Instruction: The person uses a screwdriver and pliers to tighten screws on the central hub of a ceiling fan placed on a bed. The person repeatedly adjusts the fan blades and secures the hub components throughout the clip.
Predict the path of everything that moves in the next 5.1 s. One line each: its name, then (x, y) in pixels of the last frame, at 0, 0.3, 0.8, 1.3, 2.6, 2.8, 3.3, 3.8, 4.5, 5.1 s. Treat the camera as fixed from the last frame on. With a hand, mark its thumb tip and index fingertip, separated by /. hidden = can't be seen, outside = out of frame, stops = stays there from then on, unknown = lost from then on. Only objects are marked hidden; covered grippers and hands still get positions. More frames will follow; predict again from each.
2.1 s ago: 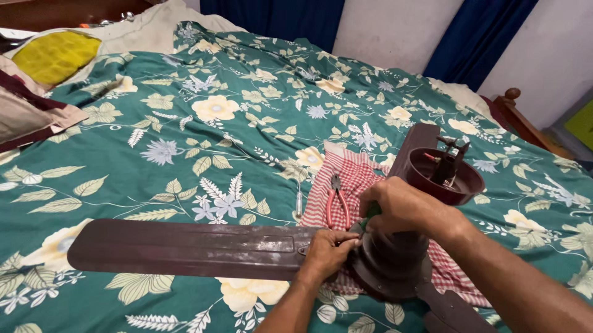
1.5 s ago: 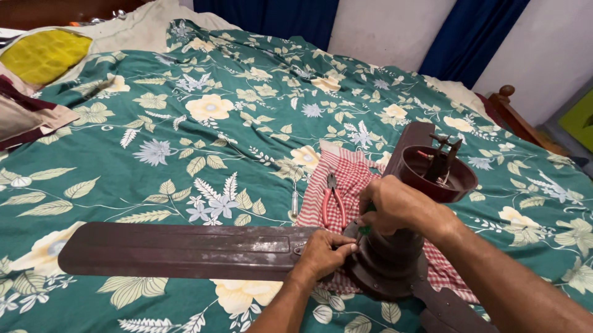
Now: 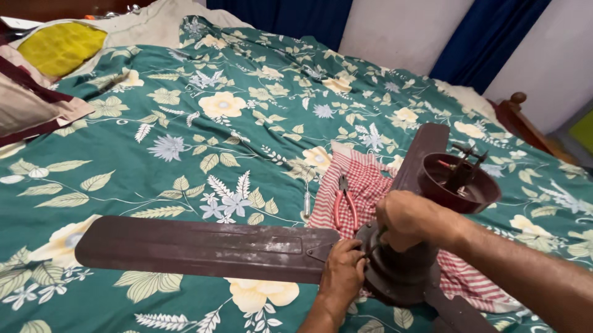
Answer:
green-handled screwdriver: (381, 238) (387, 243) (378, 238) (379, 240) (376, 241) (376, 237) (381, 236) (386, 227) (390, 230) (385, 229)
right hand: (392, 237)/(390, 232) (404, 240)/(393, 238) (388, 243)/(367, 234) (389, 240)/(382, 233) (394, 235)/(386, 233) (393, 234)/(383, 233) (393, 239)/(380, 231) (391, 231)/(376, 220) (392, 235)/(390, 225) (395, 232)/(379, 223)

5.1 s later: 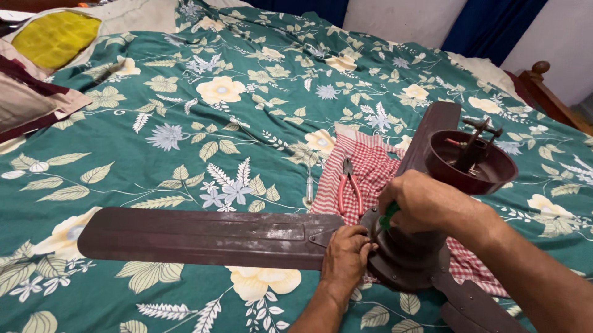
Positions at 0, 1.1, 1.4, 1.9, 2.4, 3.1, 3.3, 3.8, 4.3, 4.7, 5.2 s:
left hand: (374, 244)/(369, 239) (376, 245)/(371, 239) (375, 246)/(370, 239) (373, 244)/(371, 239) (375, 246)/(371, 242) (378, 257)/(372, 240) (372, 252)/(371, 239) stops
right hand: (398, 220)/(380, 210) (398, 226)/(385, 213) (398, 225)/(382, 213) (388, 223)/(385, 216) (400, 226)/(389, 212) (386, 218)/(397, 208) (381, 217)/(385, 201) (384, 204)/(401, 210) (387, 209)/(401, 193) (384, 218)/(390, 203) (382, 220)/(387, 204)

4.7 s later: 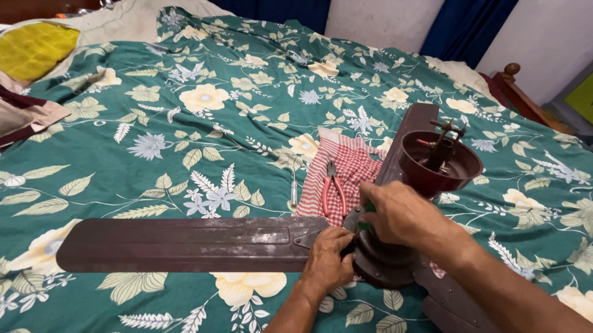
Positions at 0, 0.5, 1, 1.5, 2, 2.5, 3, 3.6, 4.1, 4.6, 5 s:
left hand: (350, 255)/(354, 236) (352, 255)/(353, 236) (352, 254)/(355, 237) (353, 247)/(355, 236) stops
right hand: (361, 217)/(366, 202) (358, 219)/(362, 203) (369, 221)/(362, 206) (372, 228)/(362, 215) (376, 224)/(361, 218) (378, 219)/(365, 212) (376, 219)/(363, 209) (368, 218)/(366, 206) (377, 225)/(367, 210) (370, 224)/(368, 211) (371, 225)/(368, 211)

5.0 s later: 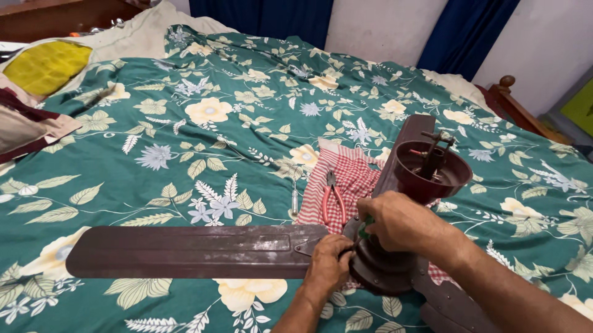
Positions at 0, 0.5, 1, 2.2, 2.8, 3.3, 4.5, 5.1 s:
right hand: (368, 230)/(365, 217) (373, 233)/(366, 215) (367, 230)/(363, 215) (363, 228)/(362, 220) (361, 232)/(364, 226) (376, 236)/(365, 231) (377, 231)/(362, 229) (374, 232)/(359, 227)

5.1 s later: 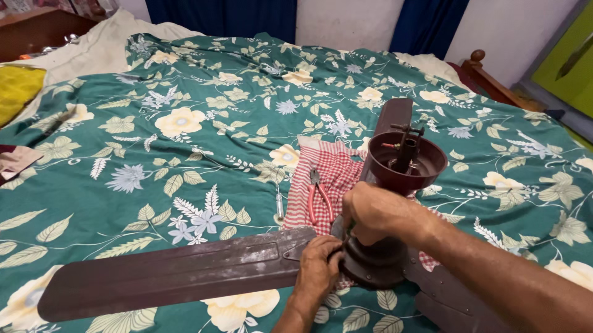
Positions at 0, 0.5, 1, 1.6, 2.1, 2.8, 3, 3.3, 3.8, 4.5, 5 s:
green-handled screwdriver: (350, 228) (340, 238) (344, 232) (341, 234) (344, 235) (340, 237) (341, 240) (347, 232) (348, 232) (343, 239) (342, 234)
right hand: (362, 230)/(347, 227) (351, 236)/(345, 229) (363, 233)/(353, 232) (358, 234)/(337, 232) (355, 234)/(351, 229) (349, 230)/(350, 224) (345, 229)/(352, 223) (345, 229)/(354, 232) (352, 221)/(359, 225) (354, 233)/(353, 228) (354, 221)/(353, 218)

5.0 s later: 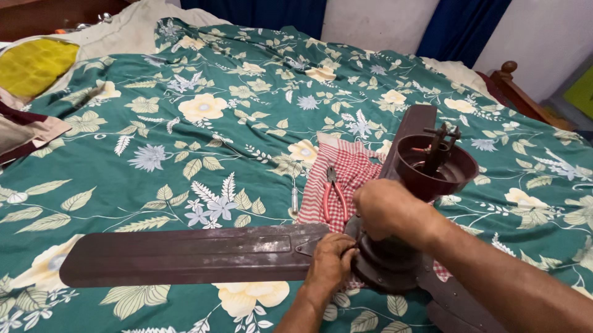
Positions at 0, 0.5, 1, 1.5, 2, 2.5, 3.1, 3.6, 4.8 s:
green-handled screwdriver: (362, 233) (369, 228) (366, 220) (369, 229) (363, 228) (362, 224) stops
right hand: (376, 221)/(375, 218) (369, 222)/(364, 214) (368, 227)/(359, 213) (373, 221)/(373, 216) (363, 220)/(359, 210) (360, 227)/(354, 217) (363, 221)/(365, 208) (367, 222)/(373, 207) (362, 221)/(364, 200)

